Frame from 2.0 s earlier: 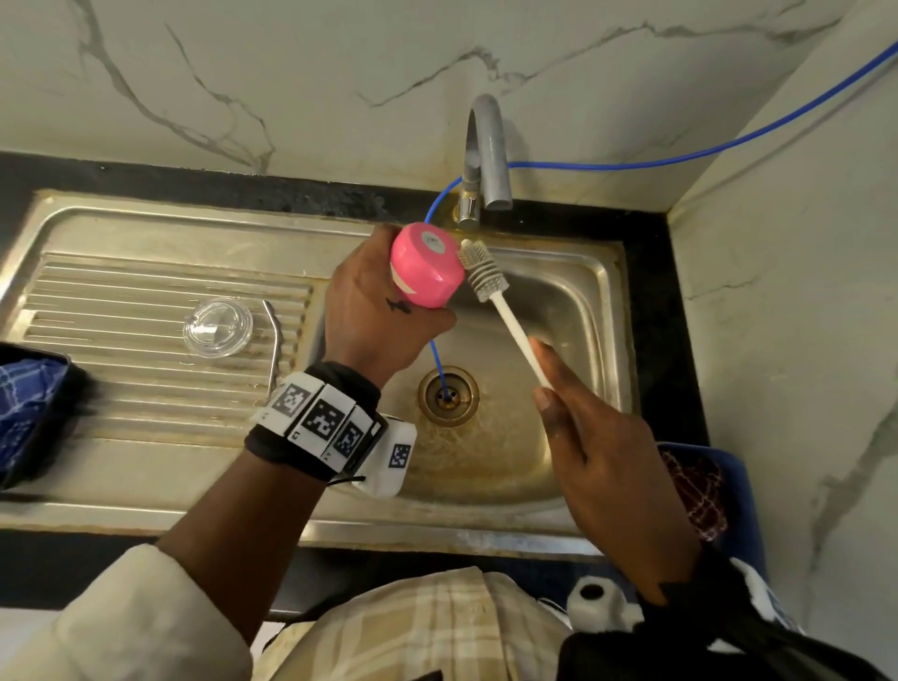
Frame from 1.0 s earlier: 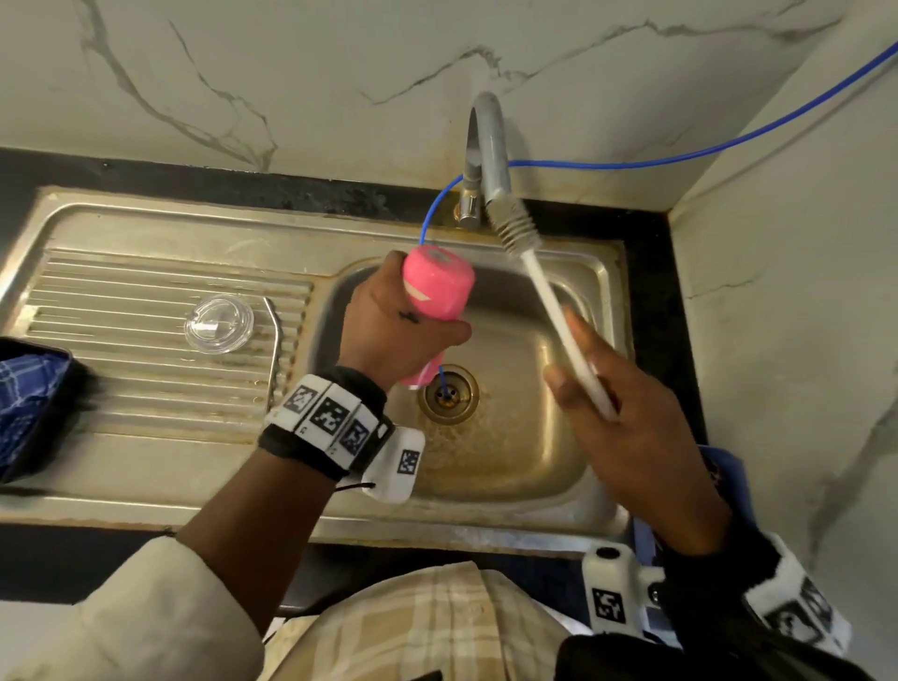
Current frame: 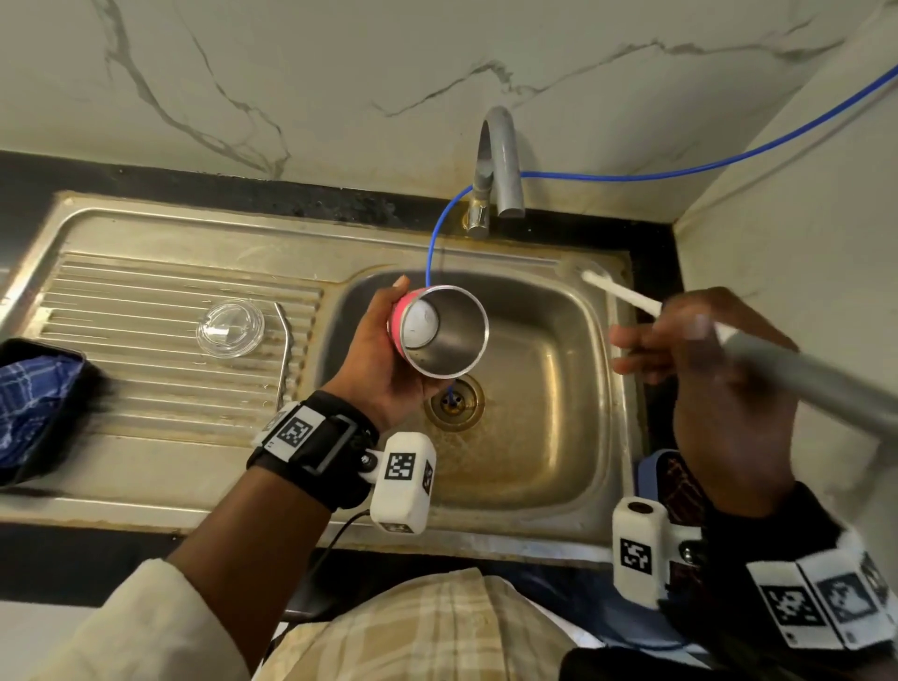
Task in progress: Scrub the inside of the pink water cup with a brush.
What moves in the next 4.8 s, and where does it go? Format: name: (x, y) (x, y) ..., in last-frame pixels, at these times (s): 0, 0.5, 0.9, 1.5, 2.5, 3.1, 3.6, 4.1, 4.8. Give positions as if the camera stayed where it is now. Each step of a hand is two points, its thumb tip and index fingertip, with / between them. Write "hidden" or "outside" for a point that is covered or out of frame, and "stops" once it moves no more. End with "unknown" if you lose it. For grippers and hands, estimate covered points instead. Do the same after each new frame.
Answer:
pink water cup: (438, 331) (453, 341) (459, 346) (461, 341) (458, 332) (454, 340) (452, 339) (450, 339) (447, 349)
grey and white bottle brush: (751, 351) (633, 409) (544, 396) (561, 394) (524, 390) (530, 374) (519, 393) (527, 391) (518, 397)
left hand: (405, 284)/(452, 305) (431, 295)/(472, 320) (437, 307)/(477, 335) (440, 307)/(477, 333) (435, 315)/(467, 332) (435, 306)/(462, 327) unknown
right hand: (711, 297)/(654, 330) (576, 375)/(578, 383) (490, 368)/(510, 383) (505, 366)/(517, 378) (481, 359)/(503, 373) (486, 350)/(504, 362) (472, 368)/(486, 377) (481, 361)/(495, 375) (470, 371)/(488, 384)

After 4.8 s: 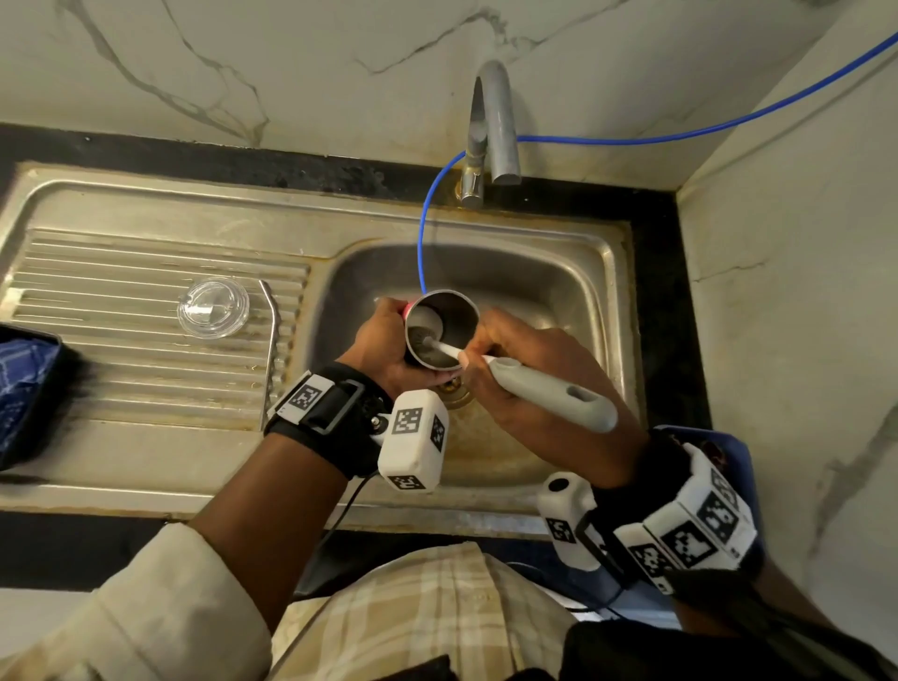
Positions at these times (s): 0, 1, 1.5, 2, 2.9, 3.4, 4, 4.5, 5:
grey and white bottle brush: (515, 378) (525, 358) (518, 375) (510, 391) (502, 371) (508, 378) (505, 373) (512, 388) (526, 393)
left hand: (425, 307)/(447, 321) (423, 313)/(454, 323) (413, 312)/(446, 323) (408, 306)/(434, 321) (404, 294)/(423, 315) (402, 290)/(435, 308) (403, 289)/(433, 308) (406, 287)/(435, 309) (413, 284)/(437, 309)
right hand: (464, 351)/(482, 364) (479, 337)/(500, 352) (466, 349)/(484, 357) (460, 364)/(479, 370) (458, 348)/(479, 360) (460, 349)/(477, 362) (454, 346)/(473, 357) (457, 358)/(476, 368) (464, 360)/(485, 369)

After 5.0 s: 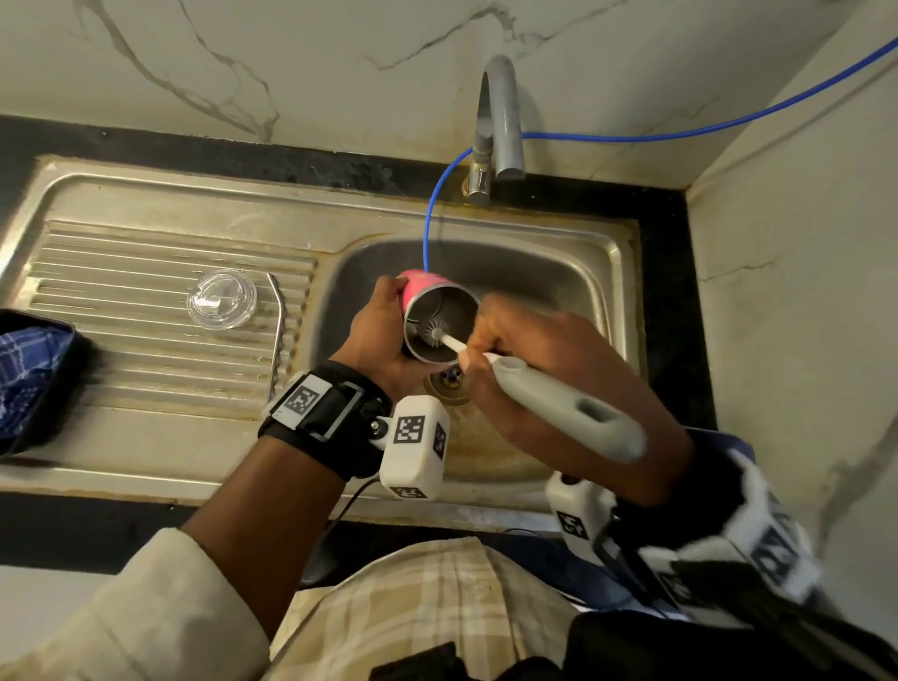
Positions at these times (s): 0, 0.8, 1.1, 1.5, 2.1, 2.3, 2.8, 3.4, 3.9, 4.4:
grey and white bottle brush: (523, 383) (523, 381) (503, 387) (534, 385) (512, 382) (493, 341) (491, 354) (502, 361) (511, 365) (506, 381)
right hand: (461, 350)/(483, 359) (465, 355)/(482, 365) (450, 351)/(472, 361) (470, 365)/(489, 375) (454, 357)/(477, 372) (445, 328)/(466, 348) (447, 343)/(472, 355) (460, 347)/(485, 360) (467, 349)/(495, 362) (466, 356)/(486, 365)

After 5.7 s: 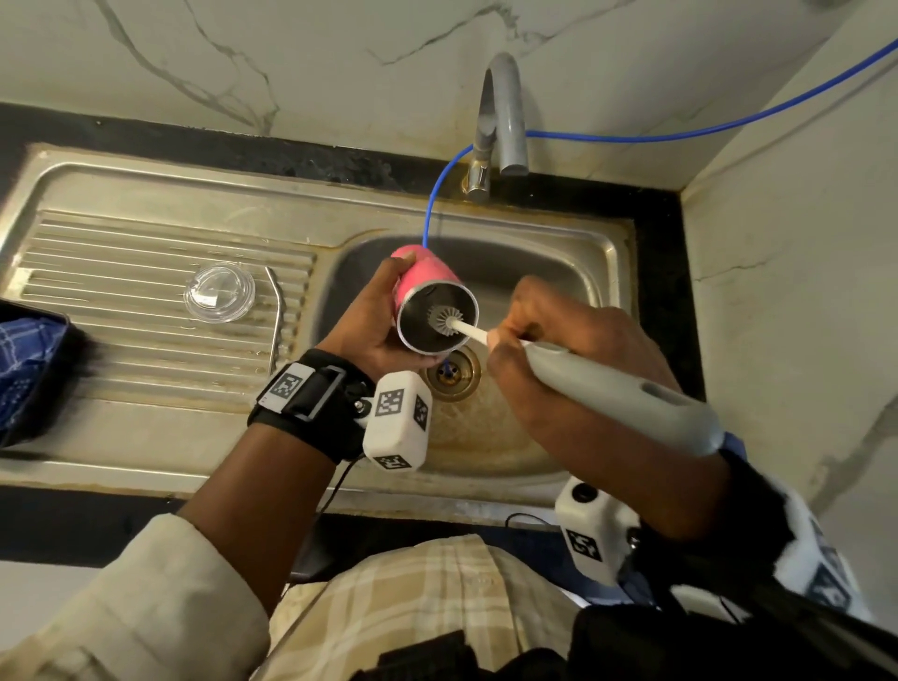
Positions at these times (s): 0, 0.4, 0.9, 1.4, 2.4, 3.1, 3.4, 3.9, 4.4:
pink water cup: (432, 302) (432, 306) (436, 311) (436, 318) (424, 324) (434, 314) (419, 318) (427, 324) (436, 315)
grey and white bottle brush: (554, 366) (505, 363) (515, 383) (528, 380) (575, 362) (517, 384) (566, 375) (523, 383) (517, 367)
left hand: (416, 260)/(445, 294) (434, 257)/(469, 301) (411, 271)/(460, 310) (417, 275)/(455, 316) (403, 275)/(448, 314) (409, 266)/(462, 313) (394, 271)/(442, 311) (394, 271)/(458, 317) (412, 262)/(463, 311)
right hand: (490, 341)/(518, 356) (459, 333)/(479, 346) (462, 355)/(481, 366) (474, 358)/(493, 370) (503, 350)/(520, 371) (462, 359)/(481, 369) (497, 363)/(512, 379) (467, 368)/(486, 377) (470, 351)/(488, 364)

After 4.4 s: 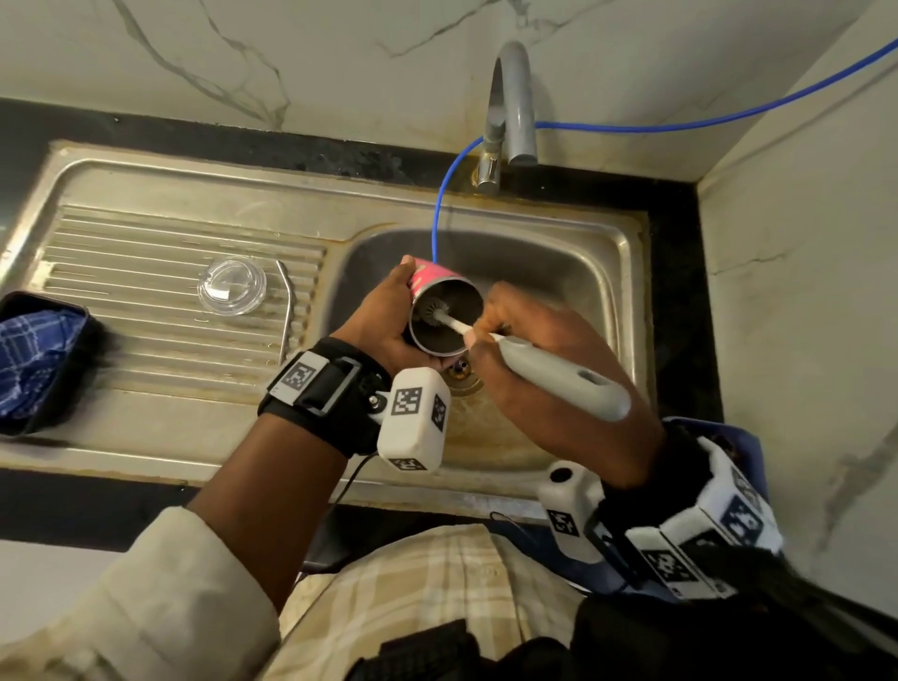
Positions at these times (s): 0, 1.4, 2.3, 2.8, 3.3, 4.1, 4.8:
grey and white bottle brush: (523, 358) (574, 379) (530, 371) (513, 381) (505, 375) (558, 385) (560, 395)
left hand: (419, 254)/(471, 304) (402, 250)/(450, 297) (431, 255)/(461, 295) (439, 269)/(469, 306) (438, 265)/(466, 302) (411, 266)/(443, 301) (410, 261)/(434, 290)
right hand: (476, 342)/(494, 355) (505, 355)/(526, 366) (483, 343)/(497, 358) (463, 358)/(480, 358) (456, 351)/(479, 352) (490, 369)/(511, 379) (493, 366)/(514, 375)

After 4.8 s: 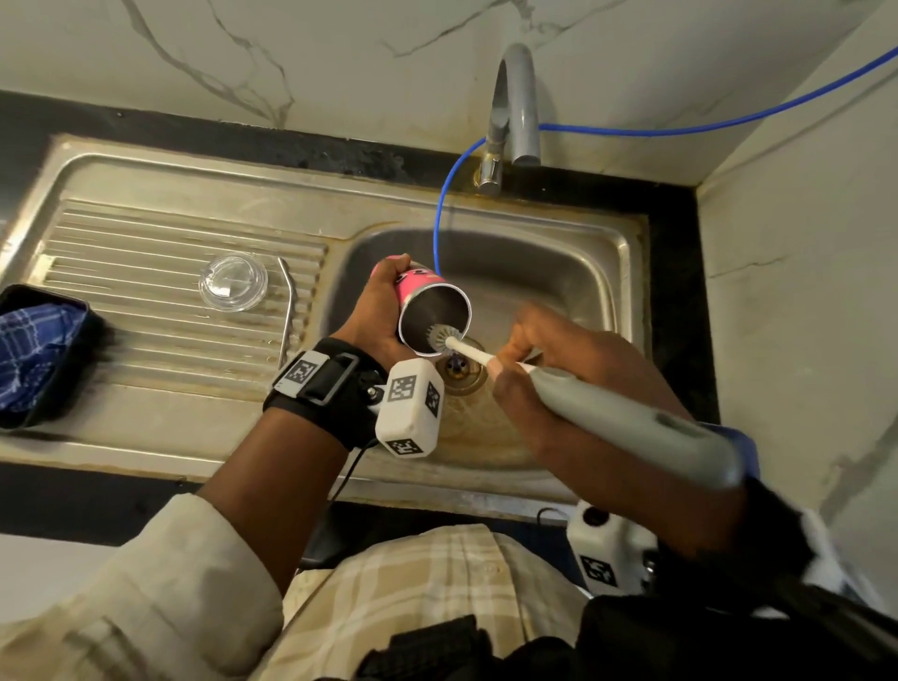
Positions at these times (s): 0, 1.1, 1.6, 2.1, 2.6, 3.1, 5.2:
pink water cup: (431, 312) (445, 299) (453, 294) (439, 300) (429, 297) (410, 301) (438, 302)
grey and white bottle brush: (561, 393) (549, 368) (524, 360) (545, 377) (564, 389) (573, 410) (499, 373)
left hand: (412, 260)/(436, 290) (423, 258)/(457, 297) (434, 248)/(478, 276) (420, 243)/(456, 280) (405, 243)/(446, 283) (384, 249)/(426, 286) (431, 254)/(473, 301)
right hand: (495, 364)/(516, 374) (492, 337)/(503, 354) (473, 325)/(496, 337) (478, 337)/(492, 353) (493, 353)/(510, 367) (493, 379)/(512, 382) (452, 344)/(470, 347)

